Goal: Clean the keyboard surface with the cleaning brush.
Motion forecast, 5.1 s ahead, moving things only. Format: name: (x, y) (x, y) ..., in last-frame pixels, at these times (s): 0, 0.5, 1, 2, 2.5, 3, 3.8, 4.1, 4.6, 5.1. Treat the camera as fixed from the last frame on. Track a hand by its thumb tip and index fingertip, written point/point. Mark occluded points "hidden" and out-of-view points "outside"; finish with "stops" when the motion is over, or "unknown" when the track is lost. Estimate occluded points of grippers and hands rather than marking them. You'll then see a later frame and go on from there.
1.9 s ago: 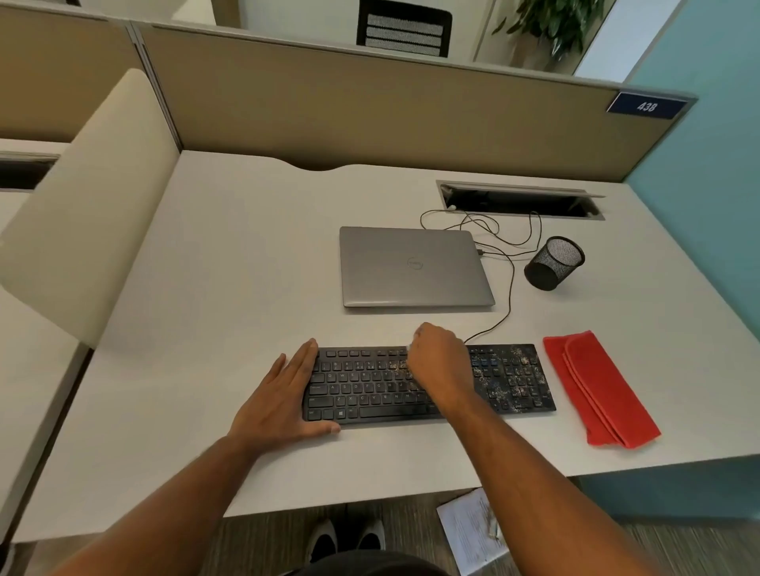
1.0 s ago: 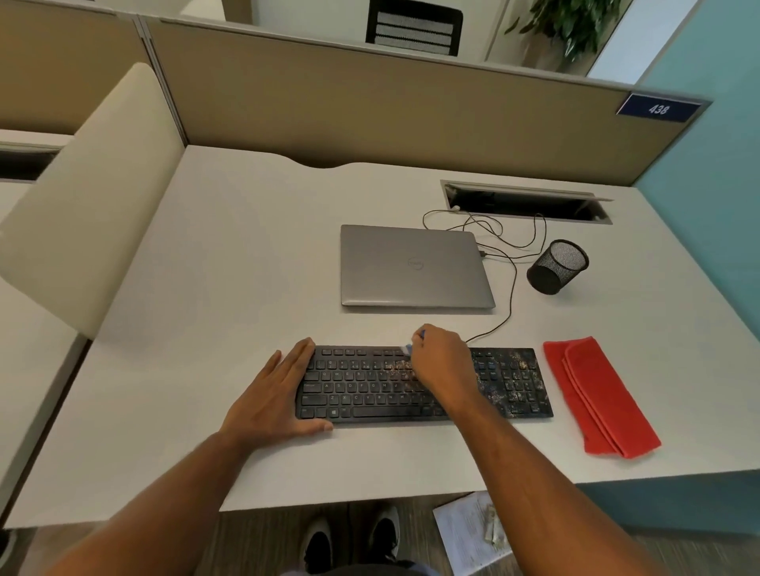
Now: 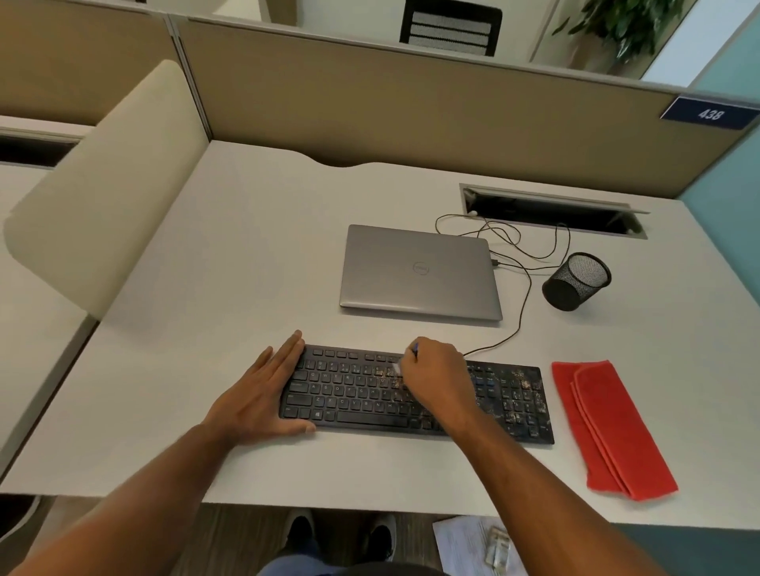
small blue cleaning brush: (406, 360) (399, 352) (414, 356) (423, 358) (389, 360) (440, 345) (449, 350) (438, 360) (454, 347) (463, 348)
right hand: (409, 347)/(407, 362) (400, 345)/(393, 357) (416, 347)/(407, 357) (426, 347)/(420, 359) (390, 356)/(382, 358) (440, 341)/(435, 346) (452, 339)/(451, 353) (439, 348)/(436, 363) (453, 339)/(448, 351) (463, 339)/(457, 348)

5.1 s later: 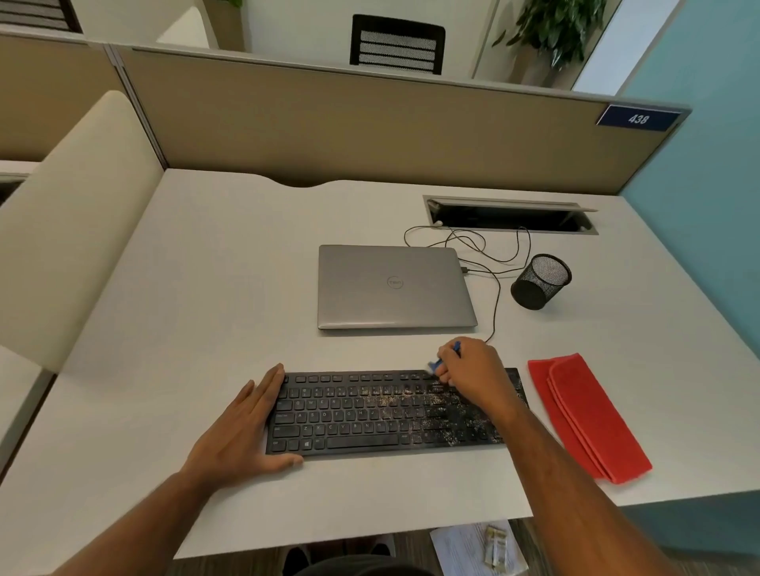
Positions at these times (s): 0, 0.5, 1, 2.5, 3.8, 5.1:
small blue cleaning brush: (444, 359) (448, 374) (455, 375) (458, 384) (425, 389) (413, 383)
right hand: (443, 350)/(438, 359) (452, 358)/(445, 371) (456, 364)/(452, 378) (461, 376)/(454, 386) (429, 382)/(422, 393) (418, 375)/(410, 386)

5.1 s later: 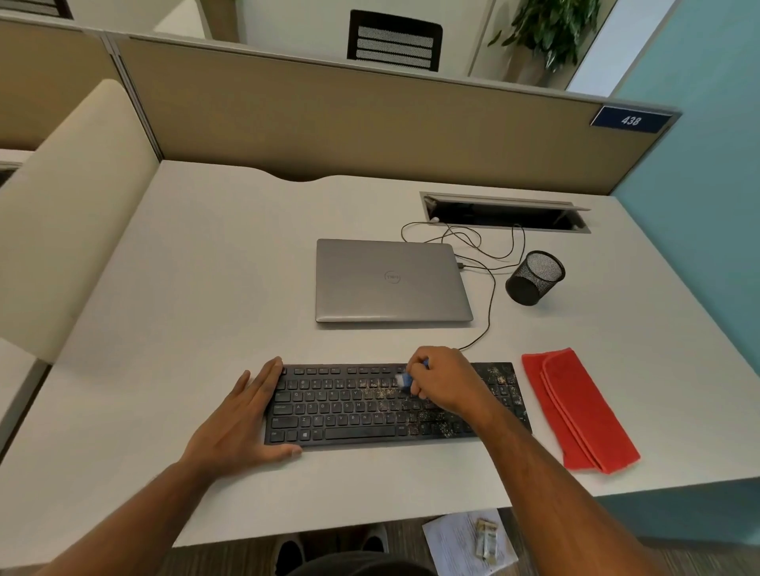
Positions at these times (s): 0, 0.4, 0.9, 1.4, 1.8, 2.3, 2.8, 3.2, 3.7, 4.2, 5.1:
small blue cleaning brush: (411, 375) (408, 377) (401, 369) (397, 388) (397, 378) (389, 377) (380, 374) (381, 385) (373, 373) (365, 376) (350, 386)
right hand: (416, 367)/(408, 377) (415, 371)/(407, 383) (410, 362)/(401, 372) (405, 374)/(395, 387) (405, 369)/(400, 376) (397, 367)/(389, 374) (388, 367)/(379, 371) (388, 374)/(382, 386) (380, 368)/(369, 373) (372, 379)/(359, 379) (359, 382)/(348, 386)

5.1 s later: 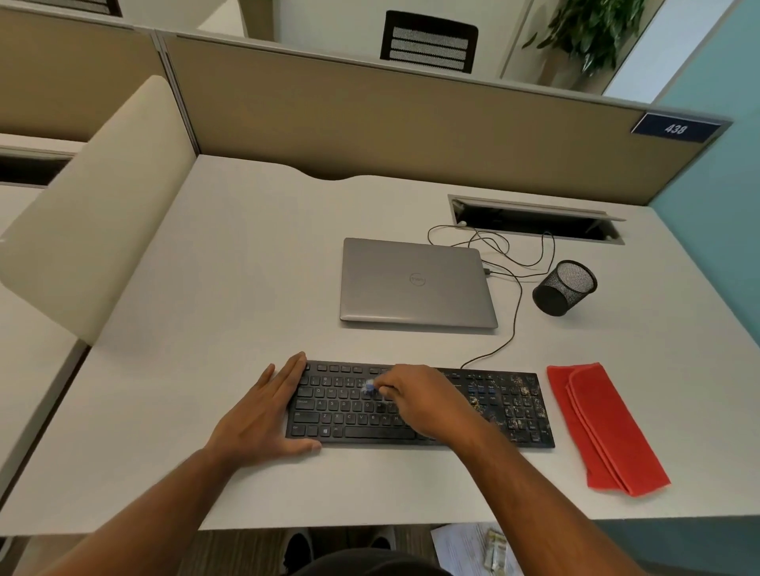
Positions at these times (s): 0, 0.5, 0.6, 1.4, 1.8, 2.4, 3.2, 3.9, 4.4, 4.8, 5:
small blue cleaning brush: (373, 386) (382, 385) (404, 388) (414, 380) (415, 388) (425, 389) (423, 391) (470, 389) (464, 381) (473, 393) (452, 384)
right hand: (382, 383)/(371, 385) (392, 381)/(381, 383) (416, 380)/(408, 389) (425, 376)/(413, 383) (426, 383)/(414, 386) (438, 386)/(425, 393) (437, 388)/(422, 386) (483, 380)/(470, 381) (479, 387)/(466, 379) (485, 394)/(471, 397) (466, 384)/(454, 378)

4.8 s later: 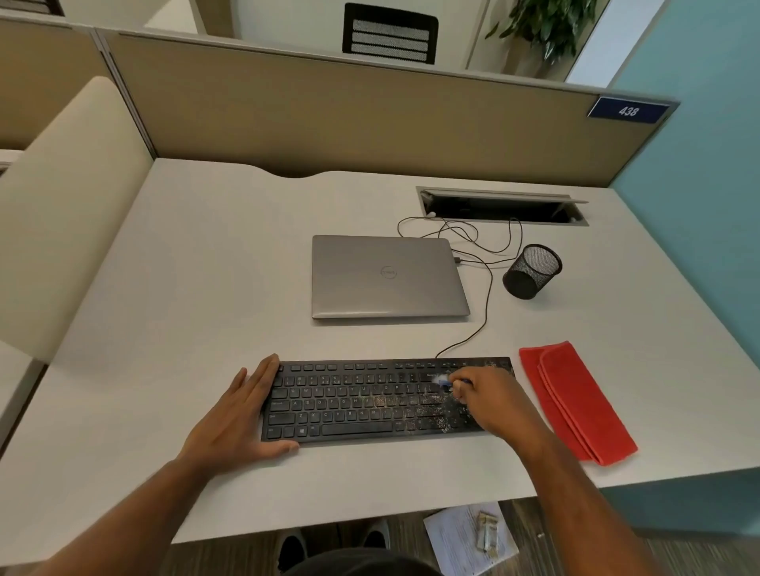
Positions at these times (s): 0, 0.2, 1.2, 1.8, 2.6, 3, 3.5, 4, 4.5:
small blue cleaning brush: (446, 380) (425, 374) (375, 375) (367, 377) (389, 393) (348, 385) (351, 380) (395, 397) (386, 381)
right hand: (458, 380)/(444, 384) (438, 372)/(427, 367) (402, 380)/(370, 370) (395, 381)/(364, 372) (401, 386)/(394, 390) (382, 392)/(346, 384) (388, 386)/(345, 370) (415, 392)/(397, 392) (426, 396)/(378, 368)

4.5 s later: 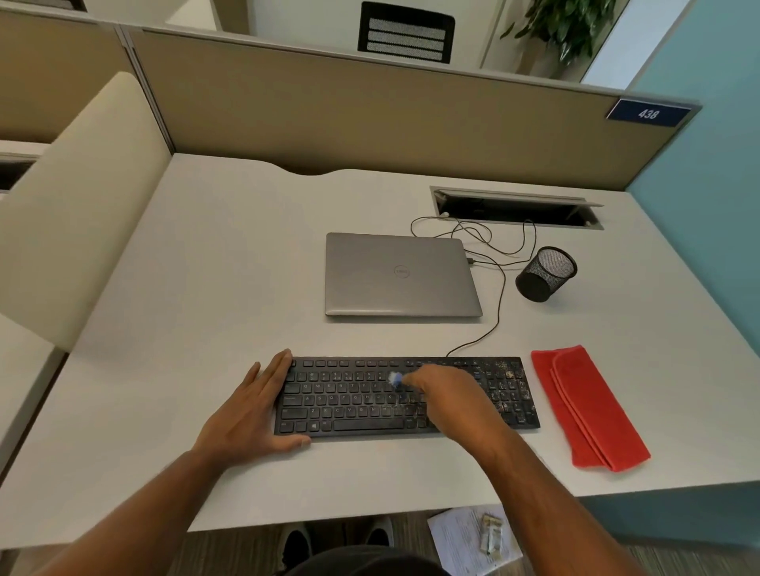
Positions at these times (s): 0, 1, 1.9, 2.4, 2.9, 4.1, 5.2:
small blue cleaning brush: (399, 379) (409, 383) (441, 395) (419, 375) (431, 395) (439, 388) (459, 401)
right hand: (439, 395)/(391, 367) (449, 400)/(405, 373) (456, 393)/(436, 386) (465, 397)/(419, 368) (468, 408)/(430, 388) (475, 396)/(436, 377) (477, 398)/(457, 391)

